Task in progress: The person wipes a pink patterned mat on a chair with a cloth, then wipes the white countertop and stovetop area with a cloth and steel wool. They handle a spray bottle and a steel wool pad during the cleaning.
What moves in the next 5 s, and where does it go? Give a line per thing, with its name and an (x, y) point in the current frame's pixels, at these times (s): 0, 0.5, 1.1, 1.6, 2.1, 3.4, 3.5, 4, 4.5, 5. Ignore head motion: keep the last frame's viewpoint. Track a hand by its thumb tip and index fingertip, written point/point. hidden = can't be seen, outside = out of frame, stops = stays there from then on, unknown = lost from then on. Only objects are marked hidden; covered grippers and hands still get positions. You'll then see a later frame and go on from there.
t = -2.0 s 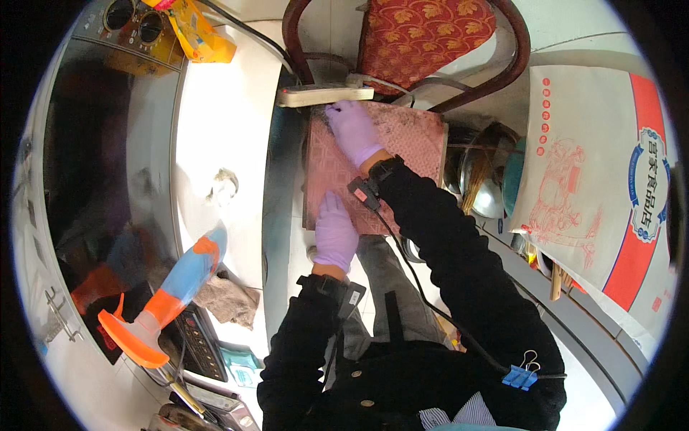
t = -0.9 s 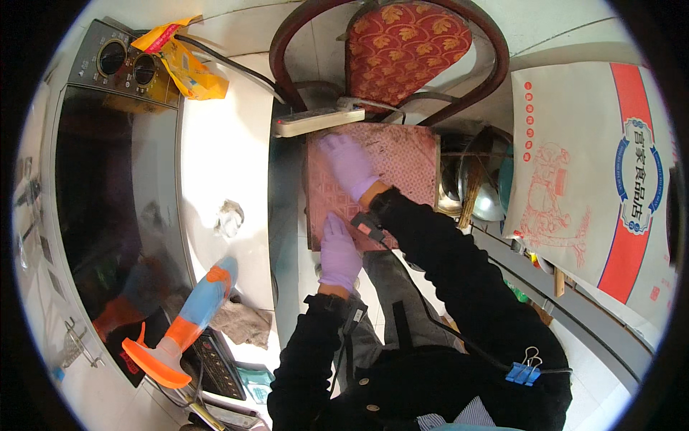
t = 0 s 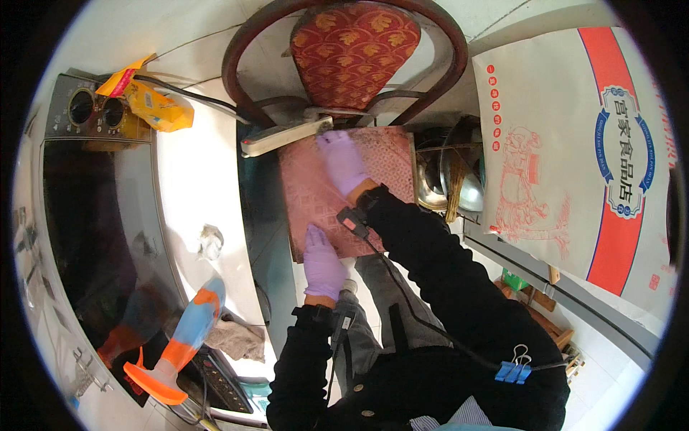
steel wool pad: (324, 133) (330, 132) (363, 163) (364, 167) (363, 168) (382, 131) (378, 131) (343, 152) (307, 175) (280, 154)
white power strip: (286, 137) (286, 137) (286, 137) (287, 137) (304, 126) (327, 116) (326, 116) (326, 114) (326, 117) (318, 127)
left hand: (334, 258)/(316, 229) (334, 257)/(315, 229) (286, 165)/(274, 167) (266, 145)/(272, 146) (307, 134)/(291, 127) (299, 96)/(304, 108) (298, 94)/(303, 107) (297, 103)/(310, 108) (296, 120)/(306, 115) (265, 213)/(264, 198)
right hand: (329, 145)/(323, 136) (332, 145)/(330, 143) (361, 176)/(357, 168) (364, 182)/(360, 172) (365, 183)/(358, 173) (381, 143)/(374, 127) (377, 149)/(370, 133) (329, 159)/(324, 139) (314, 176)/(304, 157) (294, 175)/(283, 158)

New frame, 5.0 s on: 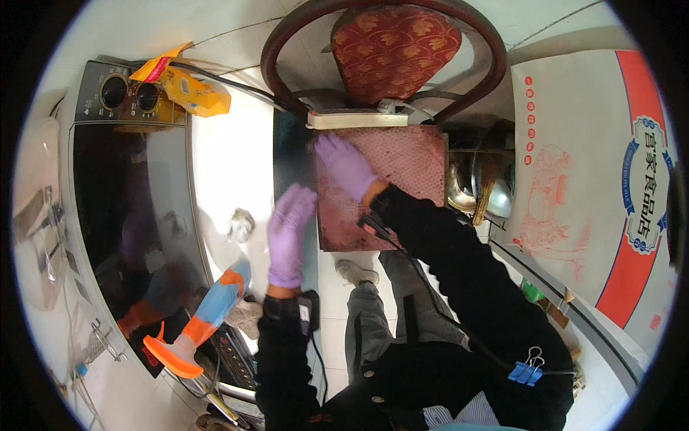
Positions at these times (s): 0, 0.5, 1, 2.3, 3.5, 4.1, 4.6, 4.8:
steel wool pad: (315, 143) (314, 151) (315, 226) (319, 227) (396, 216) (401, 182) (404, 142) (379, 202)
left hand: (298, 202)/(298, 187) (314, 262)/(315, 247) (331, 283)/(334, 270) (329, 302)/(331, 290) (330, 295)/(334, 285) (330, 292)/(332, 280) (358, 241)/(347, 218) (363, 234)/(350, 206)
right hand: (328, 165)/(318, 148) (328, 168)/(316, 152) (328, 232)/(310, 217) (326, 246)/(321, 239) (387, 233)/(387, 224) (396, 200)/(394, 191) (402, 163)/(398, 155) (388, 215)/(383, 210)

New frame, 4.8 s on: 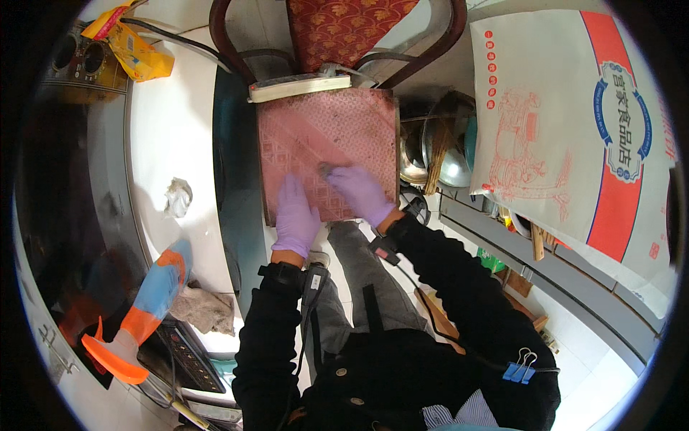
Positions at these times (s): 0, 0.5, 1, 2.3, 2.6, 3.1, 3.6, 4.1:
steel wool pad: (326, 170) (353, 101) (347, 98) (386, 85) (391, 93) (384, 95) (386, 99) (380, 89)
right hand: (336, 183)/(330, 178) (359, 124)/(350, 108) (352, 121)/(346, 105) (380, 113)/(380, 102) (386, 113)/(385, 103) (380, 112)/(381, 101) (376, 103)/(376, 99) (373, 94)/(375, 91)

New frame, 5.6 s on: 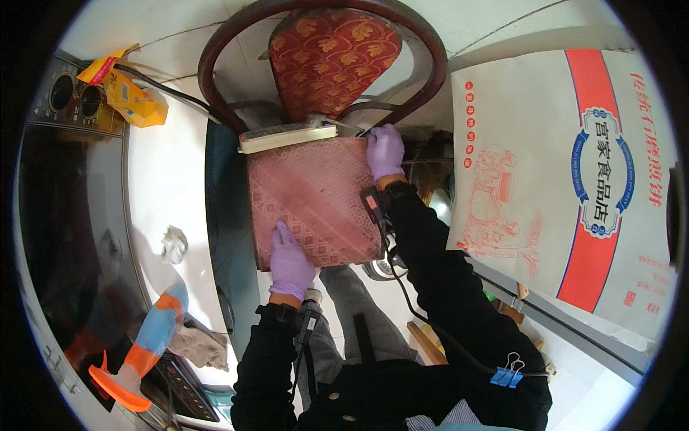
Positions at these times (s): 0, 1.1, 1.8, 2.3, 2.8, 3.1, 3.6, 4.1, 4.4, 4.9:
steel wool pad: (376, 128) (374, 181) (325, 231) (322, 238) (328, 245) (343, 244) (342, 244) (377, 241) (382, 243) (381, 221)
left hand: (309, 260)/(284, 226) (293, 258)/(282, 221) (293, 254)/(281, 216) (290, 255)/(279, 218) (285, 255)/(279, 217) (287, 256)/(278, 219) (285, 254)/(280, 218) (288, 253)/(279, 218) stops
right hand: (371, 136)/(372, 137) (366, 201)/(363, 193) (324, 252)/(317, 242) (324, 254)/(316, 246) (330, 263)/(323, 254) (344, 263)/(337, 253) (350, 263)/(342, 255) (367, 247)/(366, 241) (373, 242)/(372, 240) (376, 235)/(373, 231)

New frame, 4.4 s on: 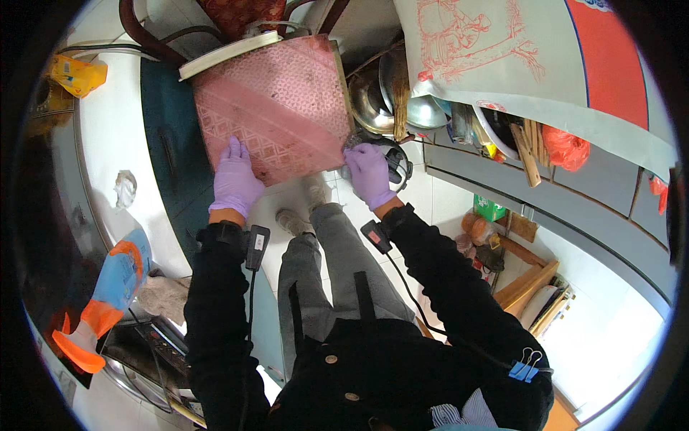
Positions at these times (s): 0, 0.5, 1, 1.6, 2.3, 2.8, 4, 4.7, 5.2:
steel wool pad: (354, 143) (348, 119) (346, 116) (346, 140) (339, 115) (286, 103) (304, 35) (336, 56) (329, 42)
right hand: (344, 143)/(342, 143) (345, 135)/(342, 132) (344, 135)/(342, 131) (342, 157)/(339, 152) (342, 132)/(338, 129) (285, 110)/(285, 105) (297, 45)/(297, 40) (329, 70)/(331, 68) (325, 54)/(326, 54)

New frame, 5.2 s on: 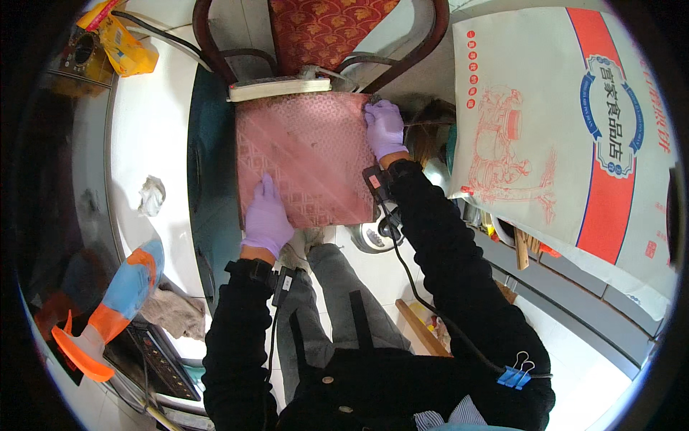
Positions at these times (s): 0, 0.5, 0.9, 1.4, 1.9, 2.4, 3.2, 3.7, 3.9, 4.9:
steel wool pad: (372, 102) (354, 129) (368, 181) (364, 201) (349, 208) (300, 209) (294, 211) (269, 215) (245, 214) (301, 163)
left hand: (287, 218)/(270, 181) (285, 215)/(270, 180) (278, 216)/(271, 179) (276, 207)/(271, 177) (272, 205)/(272, 177) (270, 187)/(267, 174) (261, 183)/(267, 175) (253, 184)/(267, 176) (255, 184)/(264, 177) (258, 191)/(267, 180)
right hand: (366, 113)/(367, 113) (345, 154)/(340, 144) (357, 195)/(357, 187) (356, 216)/(354, 209) (348, 226)/(342, 218) (305, 228)/(296, 221) (300, 230)/(293, 226) (270, 231)/(270, 230) (246, 231)/(243, 229) (303, 183)/(303, 181)

